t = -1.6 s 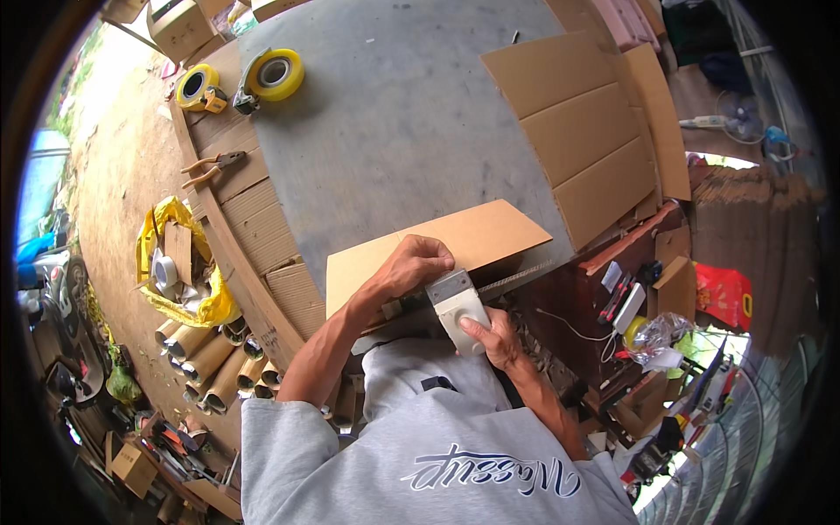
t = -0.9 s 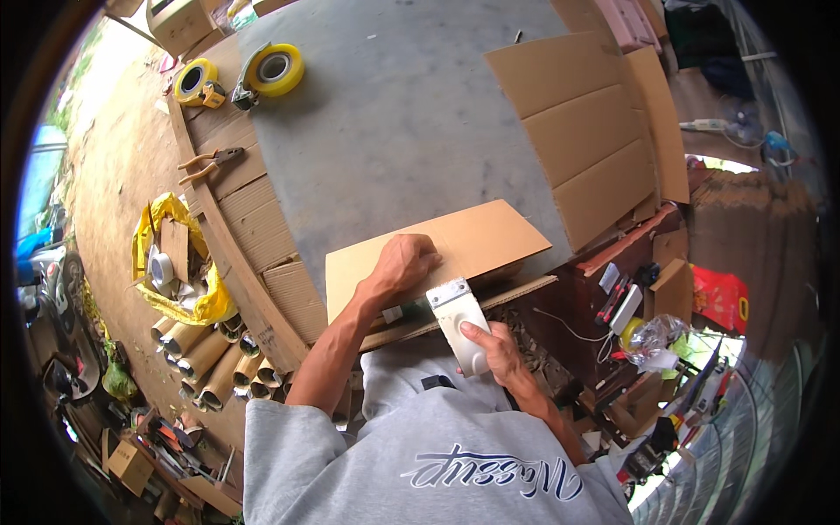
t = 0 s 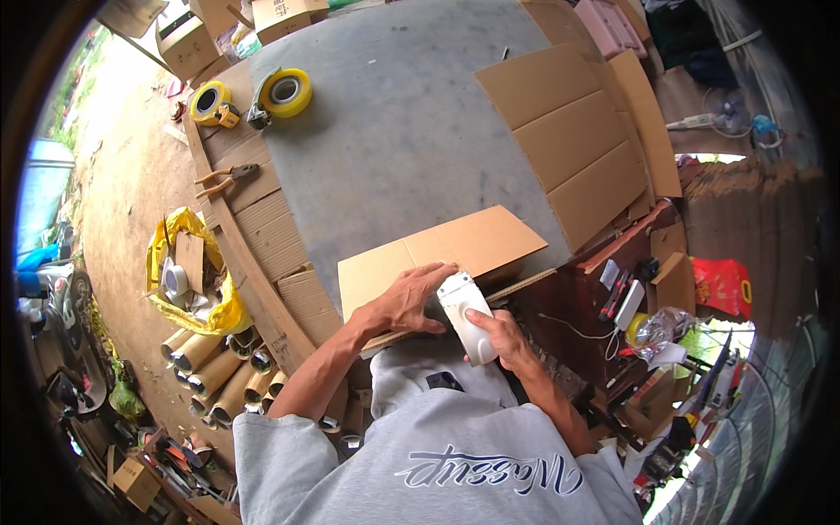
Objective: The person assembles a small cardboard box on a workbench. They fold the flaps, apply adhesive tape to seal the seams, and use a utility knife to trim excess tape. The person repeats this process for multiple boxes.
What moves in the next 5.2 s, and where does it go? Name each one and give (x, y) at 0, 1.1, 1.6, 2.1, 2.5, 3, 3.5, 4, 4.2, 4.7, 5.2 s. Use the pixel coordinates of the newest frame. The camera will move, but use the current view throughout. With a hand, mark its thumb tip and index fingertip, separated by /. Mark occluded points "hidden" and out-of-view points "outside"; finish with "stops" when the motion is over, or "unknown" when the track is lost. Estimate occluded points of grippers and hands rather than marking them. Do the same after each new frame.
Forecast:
white handheld tape dispenser: (467, 315) (477, 344) (480, 340) (456, 337) (443, 326) (449, 334) (443, 341) (524, 356) (530, 358) (526, 320) (518, 314)
left hand: (438, 316)/(455, 271) (439, 297)/(448, 262) (433, 289)/(450, 258) (432, 289)/(449, 258) (447, 296)/(442, 259) (442, 289)/(441, 260) (441, 281)/(435, 261) (518, 307)/(515, 290) (539, 324)/(537, 329) (503, 230)/(497, 229) (496, 228)/(490, 227)
right hand: (471, 309)/(464, 328) (482, 341)/(472, 354) (489, 340)/(474, 355) (461, 341)/(452, 348) (448, 325)/(438, 323) (448, 329)/(448, 342) (431, 328)/(435, 332) (523, 373)/(518, 362) (529, 376)/(526, 361) (536, 326)/(519, 328) (529, 320)/(510, 326)

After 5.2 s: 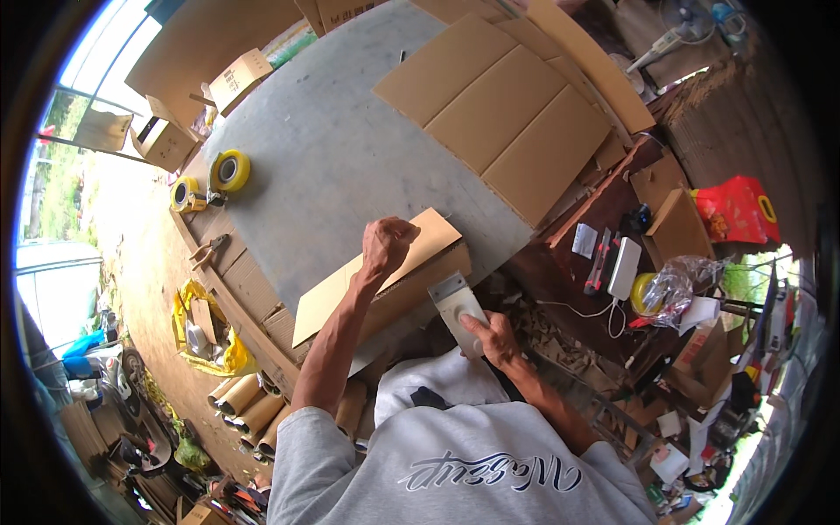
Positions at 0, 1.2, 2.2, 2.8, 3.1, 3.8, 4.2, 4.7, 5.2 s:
white handheld tape dispenser: (459, 312) (462, 324) (471, 311) (471, 352) (487, 378) (393, 390) (350, 384) (350, 375) (352, 371)
left hand: (415, 232)/(412, 232) (432, 282)/(437, 249) (456, 264)/(444, 252) (395, 293)/(400, 264) (344, 317)/(333, 302) (366, 366)/(375, 364) (305, 308)/(307, 303) (320, 304)/(320, 300) (308, 310)/(308, 290)
right hand: (466, 317)/(460, 326) (469, 327)/(464, 335) (460, 292)/(467, 303) (470, 353)/(476, 364) (496, 385)/(487, 384) (398, 403)/(405, 389) (350, 386)/(356, 391) (347, 376)/(355, 383) (348, 371)/(357, 378)

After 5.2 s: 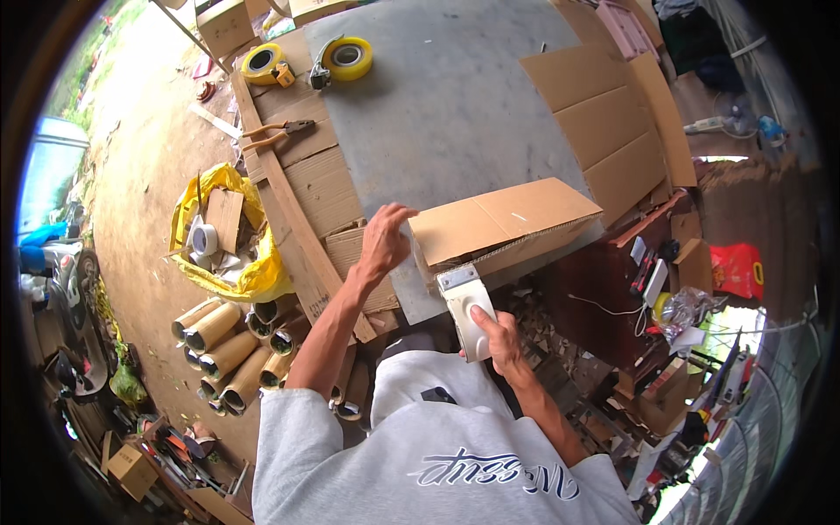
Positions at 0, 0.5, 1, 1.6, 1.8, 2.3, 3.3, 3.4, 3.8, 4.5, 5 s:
long brown cardboard box: (507, 228) (504, 231) (505, 233) (502, 229) (506, 229) (500, 232) (489, 191) (504, 198) (488, 200) stops
white handheld tape dispenser: (469, 310) (468, 321) (469, 343) (453, 318) (453, 318) (501, 315) (525, 332) (528, 341) (485, 363) (420, 314) (421, 307)
left hand: (404, 236)/(414, 213) (443, 274)/(453, 242) (438, 272)/(452, 242) (442, 277)/(448, 237) (441, 274)/(448, 237) (422, 265)/(427, 237) (453, 249)/(440, 230) (483, 263)/(468, 243) (472, 326)/(473, 328) (425, 225)/(425, 225) (445, 222)/(429, 183)
right hand: (475, 308)/(464, 320) (474, 318)/(464, 333) (476, 344)/(465, 355) (453, 305)/(452, 324) (445, 303)/(440, 315) (504, 304)/(495, 310) (534, 341)/(519, 338) (535, 357)/(529, 341) (497, 382)/(492, 364) (410, 330)/(427, 327) (410, 322)/(428, 319)

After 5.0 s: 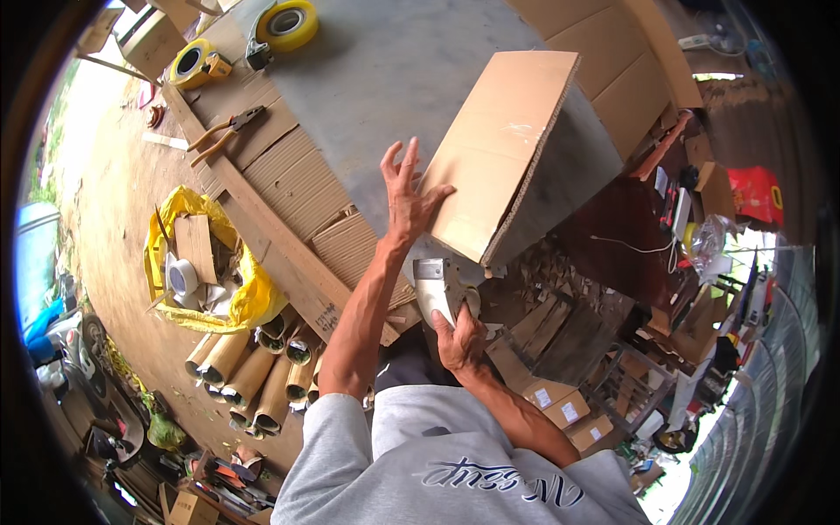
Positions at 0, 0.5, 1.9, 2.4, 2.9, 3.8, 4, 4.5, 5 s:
long brown cardboard box: (501, 151) (501, 147) (509, 141) (507, 140) (510, 140) (493, 136) (484, 127) (520, 157) (516, 142)
white handheld tape dispenser: (442, 291) (450, 293) (539, 231) (505, 212) (518, 216) (557, 232) (538, 270) (529, 292) (549, 291)
left hand: (450, 184)/(420, 142) (480, 243)/(460, 174) (472, 238)/(462, 173) (471, 249)/(454, 179) (475, 245)/(455, 176) (448, 199)/(425, 175) (399, 192)/(399, 200) (441, 194)/(436, 207) (491, 217)/(482, 213)
right hand: (434, 313)/(453, 302) (424, 305)/(445, 310) (534, 257)/(551, 245) (517, 239)/(527, 220) (517, 241)/(529, 228) (540, 236)/(546, 246) (535, 270)/(540, 279) (531, 299)/(526, 299) (555, 303)/(549, 299)

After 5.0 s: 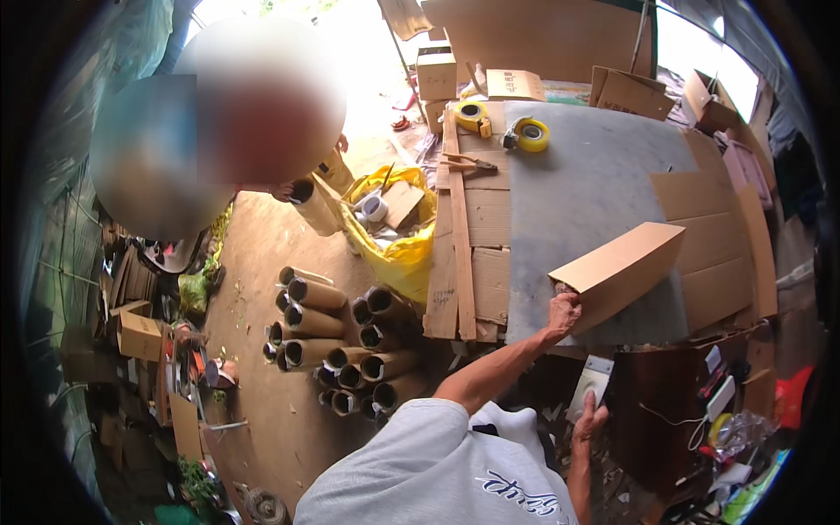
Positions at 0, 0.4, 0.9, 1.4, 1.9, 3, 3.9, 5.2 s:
white handheld tape dispenser: (591, 387) (577, 381) (552, 361) (537, 327) (551, 316) (585, 374) (604, 349) (570, 373)
left hand: (582, 307)/(578, 304) (577, 333)/(579, 339) (561, 324)/(555, 337) (554, 281)/(551, 285) (576, 273)/(580, 270) (584, 301)/(606, 264) (584, 302)/(608, 269) (562, 316)/(556, 308)
right hand: (591, 394)/(586, 399) (573, 394)/(584, 394) (552, 370)/(556, 374) (532, 330)/(536, 343) (538, 314)/(542, 334) (565, 377)/(586, 373) (594, 344)/(592, 350) (565, 383)/(569, 385)

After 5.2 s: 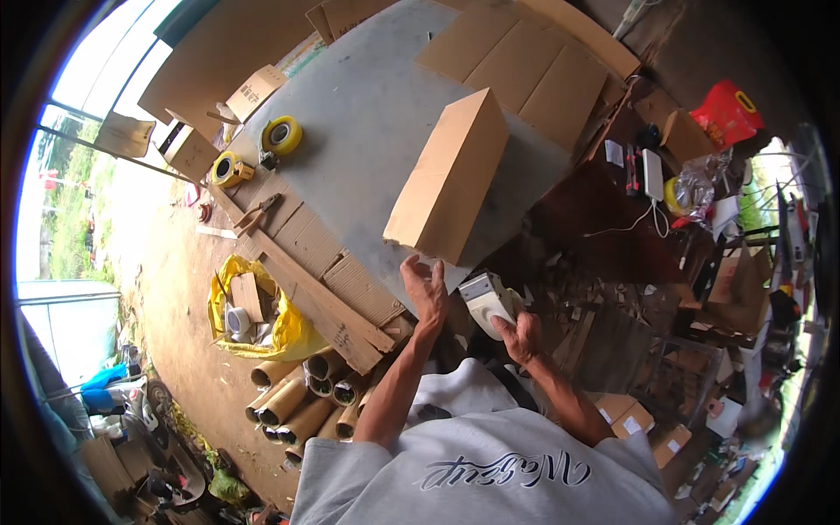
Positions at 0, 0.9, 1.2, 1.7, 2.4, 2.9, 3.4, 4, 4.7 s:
white handheld tape dispenser: (490, 303) (416, 299) (414, 277) (413, 279) (429, 284) (508, 279) (503, 248) (505, 252) (513, 251)
left hand: (436, 263)/(426, 260) (389, 240)/(393, 241) (395, 211)/(397, 214) (415, 215)/(411, 204) (441, 245)/(430, 189) (433, 240)/(423, 182) (435, 245)/(423, 188) (453, 244)/(449, 192) (393, 213)/(393, 213)
right hand: (492, 318)/(500, 309) (413, 308)/(433, 312) (400, 290)/(422, 297) (397, 293)/(417, 305) (406, 295)/(425, 297) (492, 298)/(507, 280) (490, 259)/(502, 243) (508, 256)/(515, 263) (517, 249)/(514, 259)

